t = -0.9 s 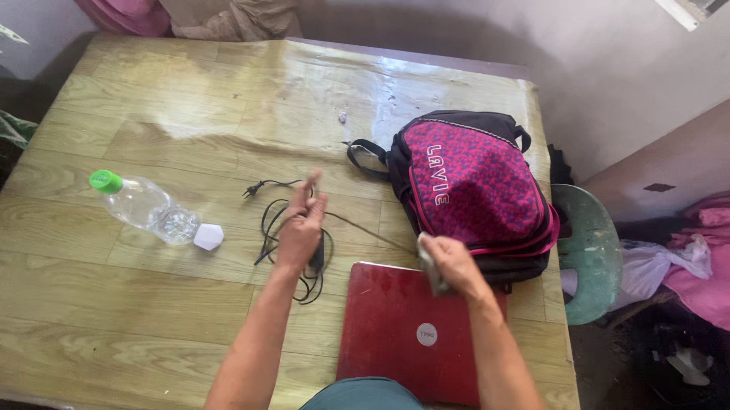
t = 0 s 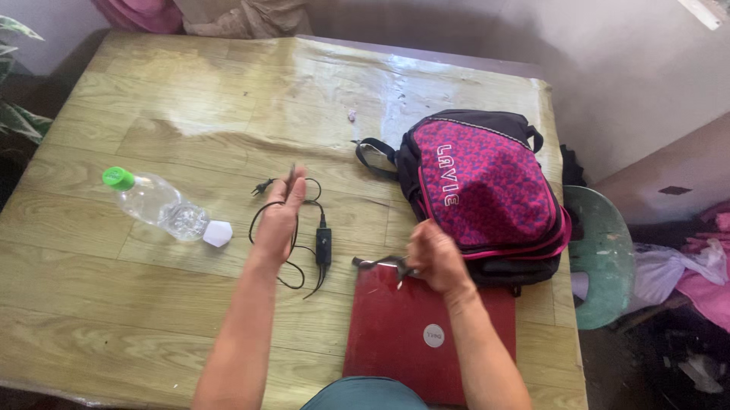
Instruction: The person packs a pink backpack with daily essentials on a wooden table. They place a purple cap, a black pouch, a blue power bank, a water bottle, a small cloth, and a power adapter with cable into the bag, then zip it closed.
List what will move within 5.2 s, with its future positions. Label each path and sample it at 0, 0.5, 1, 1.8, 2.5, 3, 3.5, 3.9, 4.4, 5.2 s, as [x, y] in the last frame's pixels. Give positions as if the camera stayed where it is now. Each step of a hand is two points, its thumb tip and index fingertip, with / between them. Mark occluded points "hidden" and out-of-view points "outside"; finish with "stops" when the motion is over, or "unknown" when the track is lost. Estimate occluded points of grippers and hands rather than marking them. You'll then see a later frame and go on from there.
left hand: [303, 184]/[303, 169] [352, 259]/[334, 248] [395, 240]/[390, 228] [397, 245]/[382, 232] [410, 265]/[413, 251] [395, 251]/[396, 251] [418, 273]/[412, 251] [398, 250]/[394, 250] stops
right hand: [423, 223]/[412, 231] [453, 214]/[434, 198] [503, 204]/[484, 178] [415, 251]/[397, 259] [443, 231]/[417, 222] [503, 216]/[473, 195] [441, 246]/[396, 264] [552, 226]/[465, 203] [468, 247]/[400, 240] [417, 253]/[387, 255]

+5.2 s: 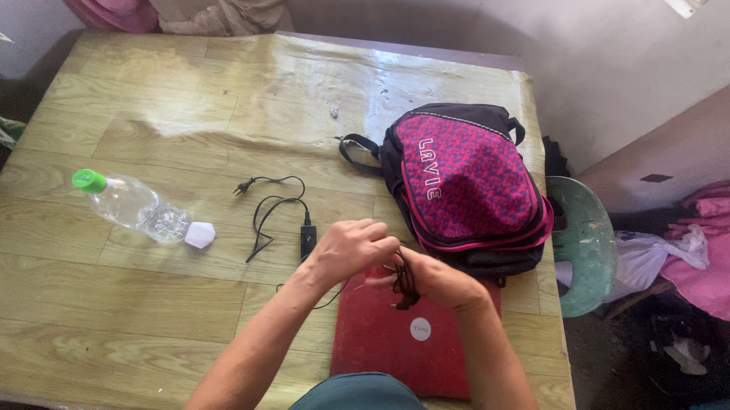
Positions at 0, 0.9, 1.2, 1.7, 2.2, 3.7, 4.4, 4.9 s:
black power adapter with cable: [308, 243] [306, 246] [305, 245] [311, 249] [317, 246] [381, 255] [388, 227] [410, 220]
left hand: [388, 253]/[387, 244] [411, 274]/[414, 272] [411, 286]/[406, 256] [391, 250]/[393, 244] [416, 288]/[411, 280] [379, 244]/[375, 223] [383, 260]/[384, 245] [374, 244]/[369, 234]
right hand: [406, 251]/[377, 254] [524, 229]/[412, 221] [460, 253]/[388, 257] [561, 249]/[454, 211] [484, 231]/[405, 228] [390, 224]/[373, 265] [509, 170]/[470, 170] [432, 187]/[415, 173]

